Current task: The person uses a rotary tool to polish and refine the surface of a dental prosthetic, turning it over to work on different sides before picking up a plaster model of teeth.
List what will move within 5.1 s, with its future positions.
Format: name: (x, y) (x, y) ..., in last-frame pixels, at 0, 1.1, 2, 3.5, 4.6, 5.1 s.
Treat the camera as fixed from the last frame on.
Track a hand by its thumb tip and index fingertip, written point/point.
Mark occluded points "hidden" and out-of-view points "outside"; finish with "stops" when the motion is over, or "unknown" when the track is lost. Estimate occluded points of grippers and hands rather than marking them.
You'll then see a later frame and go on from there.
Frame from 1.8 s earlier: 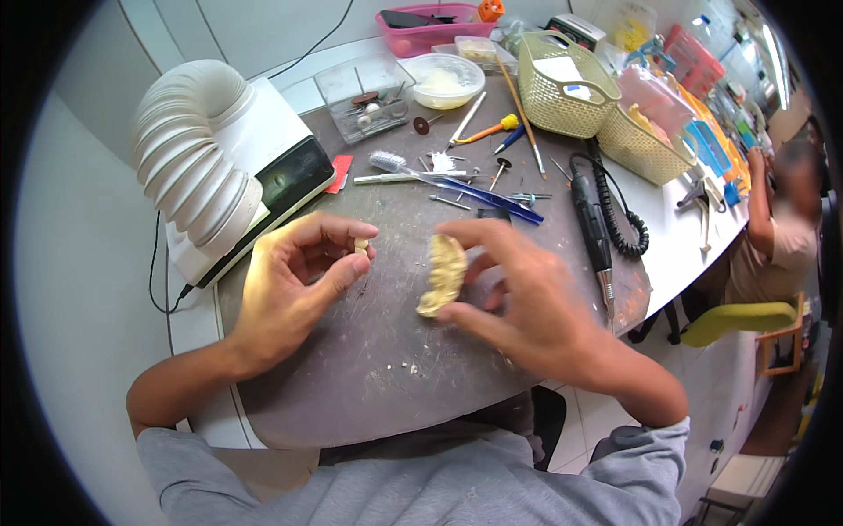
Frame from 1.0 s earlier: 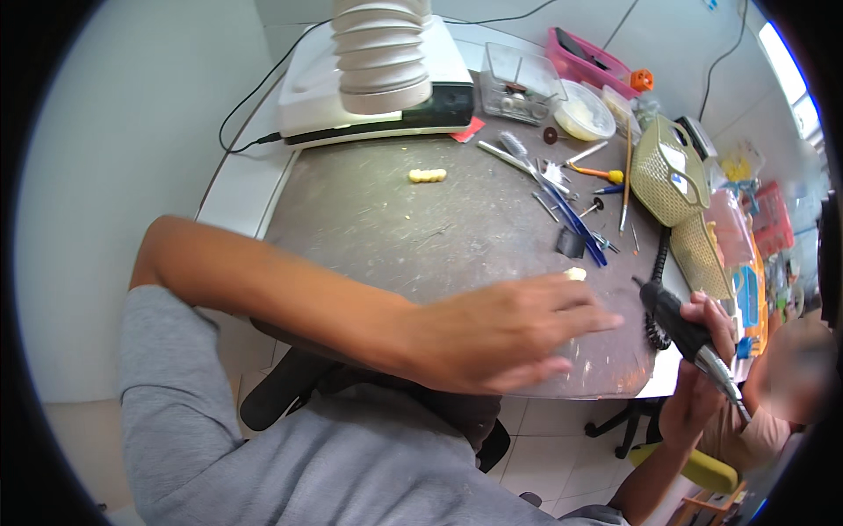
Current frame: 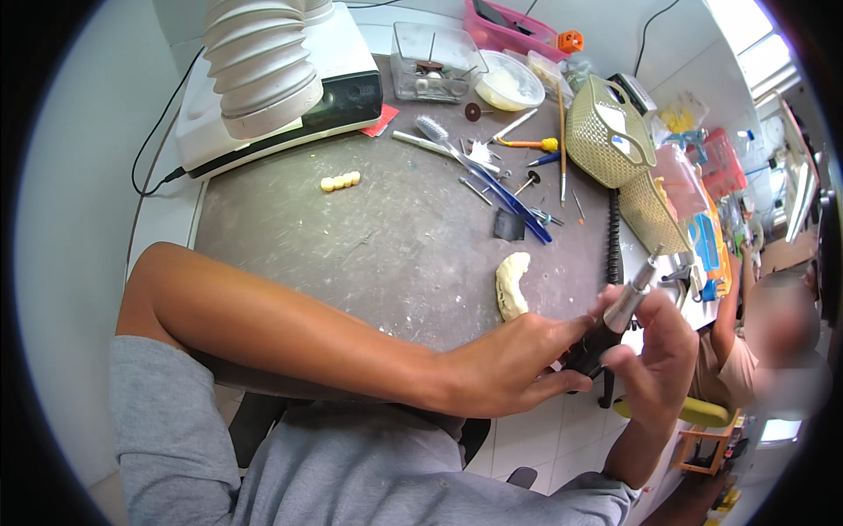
black and silver rotary handpiece: (610, 325) (588, 333) (588, 330) (578, 306) (596, 312) (636, 292)
blue polishing wheel bit: (545, 217) (599, 207) (665, 213) (588, 200) (628, 183) (613, 247)
thin metal bur: (657, 251) (561, 228) stops
left hand: (584, 383)/(584, 346) (571, 391)/(571, 361) (570, 389)/(566, 363) (573, 372)/(573, 348) (572, 368)/(578, 340) (546, 207)/(560, 202)
right hand: (609, 352)/(621, 294) (592, 218)/(591, 201) (653, 231)/(642, 194) (622, 172)/(599, 160) (620, 280)/(594, 285) (612, 291)/(636, 273)

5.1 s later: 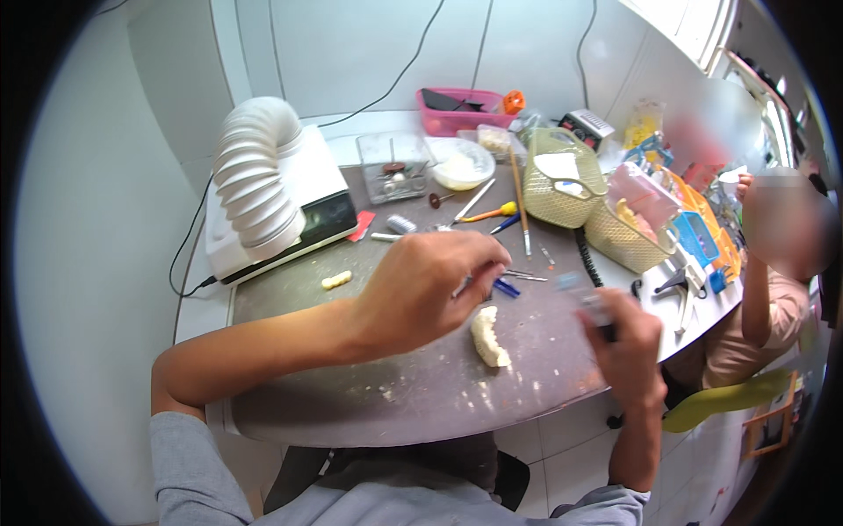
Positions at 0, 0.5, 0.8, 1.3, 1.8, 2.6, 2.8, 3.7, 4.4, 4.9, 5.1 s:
yellow plaster teeth model: (486, 338) (486, 338) (486, 338) (486, 338) (486, 338) (486, 338) (486, 338) (486, 338) (428, 327) (433, 285) (433, 285)
black and silver rotary handpiece: (599, 316) (542, 338) (539, 348) (545, 352) (543, 347) (549, 338) (550, 336) (556, 343) (473, 340) (477, 296) (474, 297)
blue polishing wheel bit: (568, 283) (486, 328) (479, 336) (485, 345) (495, 337) (498, 326) (501, 323) (519, 331) (421, 344) (435, 281) (432, 283)
white dust extractor with ribbed hose: (279, 204) (279, 204) (279, 204) (279, 204) (279, 204) (279, 204) (279, 204) (279, 204) (274, 216) (266, 218) (266, 218)
left hand: (492, 268)/(503, 261) (563, 99)/(565, 102) (567, 119)/(571, 121) (568, 126)/(574, 129) (569, 123)/(571, 124) (644, 124)/(651, 118) (648, 171)/(668, 161) (234, 309)/(240, 285) (237, 284)/(244, 246) (316, 307)/(327, 275) (327, 297)/(347, 267)
right hand: (584, 320)/(600, 298) (535, 345)/(550, 326) (535, 355)/(548, 337) (544, 352)/(546, 340) (548, 351)/(546, 335) (539, 341)/(557, 328) (540, 337)/(559, 327) (532, 345)/(545, 331) (471, 344)/(458, 323) (472, 307)/(464, 283) (468, 305)/(460, 281)

